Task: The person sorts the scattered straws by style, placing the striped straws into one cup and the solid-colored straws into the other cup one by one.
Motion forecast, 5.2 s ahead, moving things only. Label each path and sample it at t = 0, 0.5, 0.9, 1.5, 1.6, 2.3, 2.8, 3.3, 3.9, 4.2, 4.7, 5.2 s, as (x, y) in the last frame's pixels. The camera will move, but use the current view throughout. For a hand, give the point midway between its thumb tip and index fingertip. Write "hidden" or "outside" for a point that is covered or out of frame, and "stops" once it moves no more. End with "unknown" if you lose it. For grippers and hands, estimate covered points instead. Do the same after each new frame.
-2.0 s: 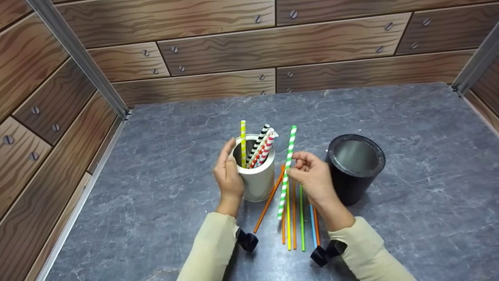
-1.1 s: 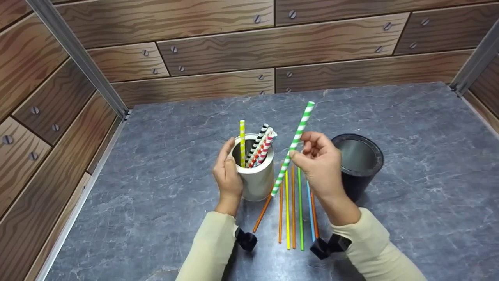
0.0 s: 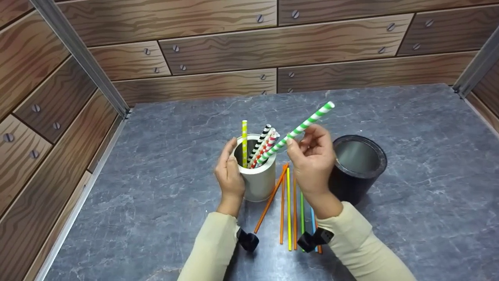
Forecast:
green and white striped straw: (293, 134) (276, 145) (270, 148) (266, 155) stops
left hand: (240, 152) (240, 152) (240, 152) (241, 151) (241, 152) (240, 152) (240, 151) (243, 149) (259, 179) (277, 195) (274, 207) (284, 210)
right hand: (301, 139) (285, 149) (279, 153) (277, 154) (277, 153) (308, 148) (355, 141) (385, 143) (378, 149) stops

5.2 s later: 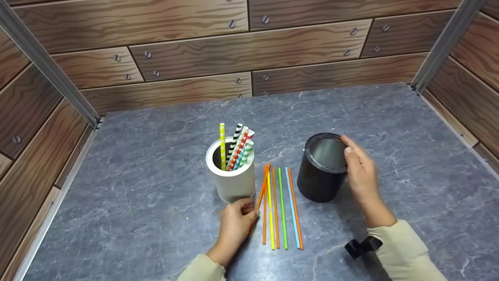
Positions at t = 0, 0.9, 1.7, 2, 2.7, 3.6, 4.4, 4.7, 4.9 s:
orange straw: (260, 199) (275, 194) (278, 195) (275, 199) (277, 197) (293, 158) (293, 124) (297, 123) (301, 129)
orange straw: (264, 206) (279, 203) (278, 201) (279, 192) (293, 195) stops
solid yellow straw: (271, 208) (283, 208) stops
orange straw: (276, 208) (285, 207) stops
left hand: (265, 209) (285, 197) (284, 198) (282, 196) (283, 189) (299, 162) (301, 128) (306, 128) (309, 133)

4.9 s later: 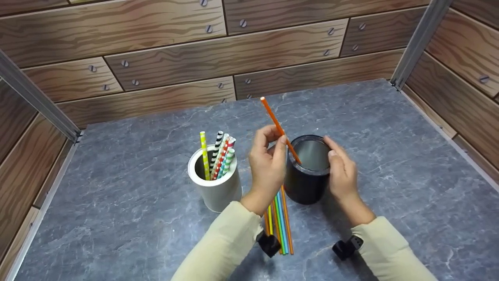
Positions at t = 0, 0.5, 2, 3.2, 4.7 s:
orange straw: (282, 133) (294, 142) (318, 148) stops
orange straw: (266, 220) (266, 220) (266, 220) (263, 198) (268, 196)
left hand: (290, 137) (301, 145) (291, 154) (275, 195) (275, 200)

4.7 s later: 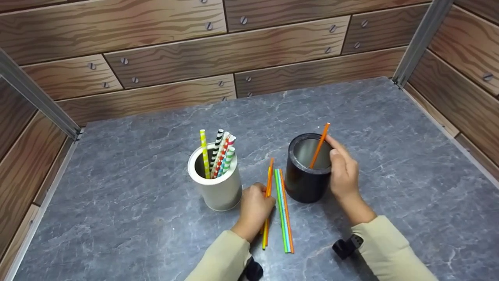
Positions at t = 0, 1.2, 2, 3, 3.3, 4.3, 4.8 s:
orange straw: (268, 195) (267, 191) (270, 171) (275, 135) (277, 124) (281, 122) (290, 135)
left hand: (275, 199) (277, 190) (279, 173) (284, 141) (288, 135) (293, 132) (301, 143)

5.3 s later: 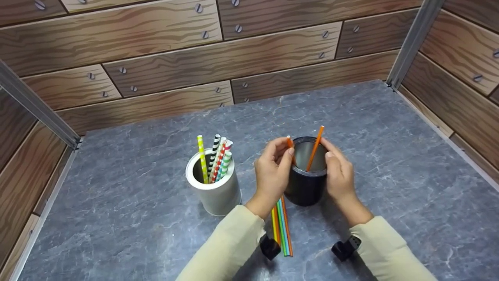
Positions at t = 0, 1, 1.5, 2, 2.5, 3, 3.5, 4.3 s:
solid green straw: (281, 215) (281, 215) (281, 215) (281, 215) (281, 215) (278, 213) (277, 213) (268, 209)
left hand: (298, 148) (285, 156) (279, 174) (279, 191) (283, 198) (281, 198) stops

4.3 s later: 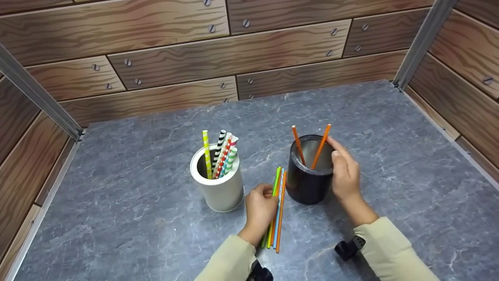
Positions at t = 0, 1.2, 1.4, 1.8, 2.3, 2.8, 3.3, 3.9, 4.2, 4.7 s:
solid green straw: (272, 206) (271, 204) (272, 200) (274, 187) (272, 160) (274, 143) (266, 132) (285, 140) (296, 144) (299, 146)
left hand: (282, 196) (278, 190) (279, 187) (281, 174) (276, 149) (278, 135) (269, 130) (290, 140) (301, 145) (301, 151)

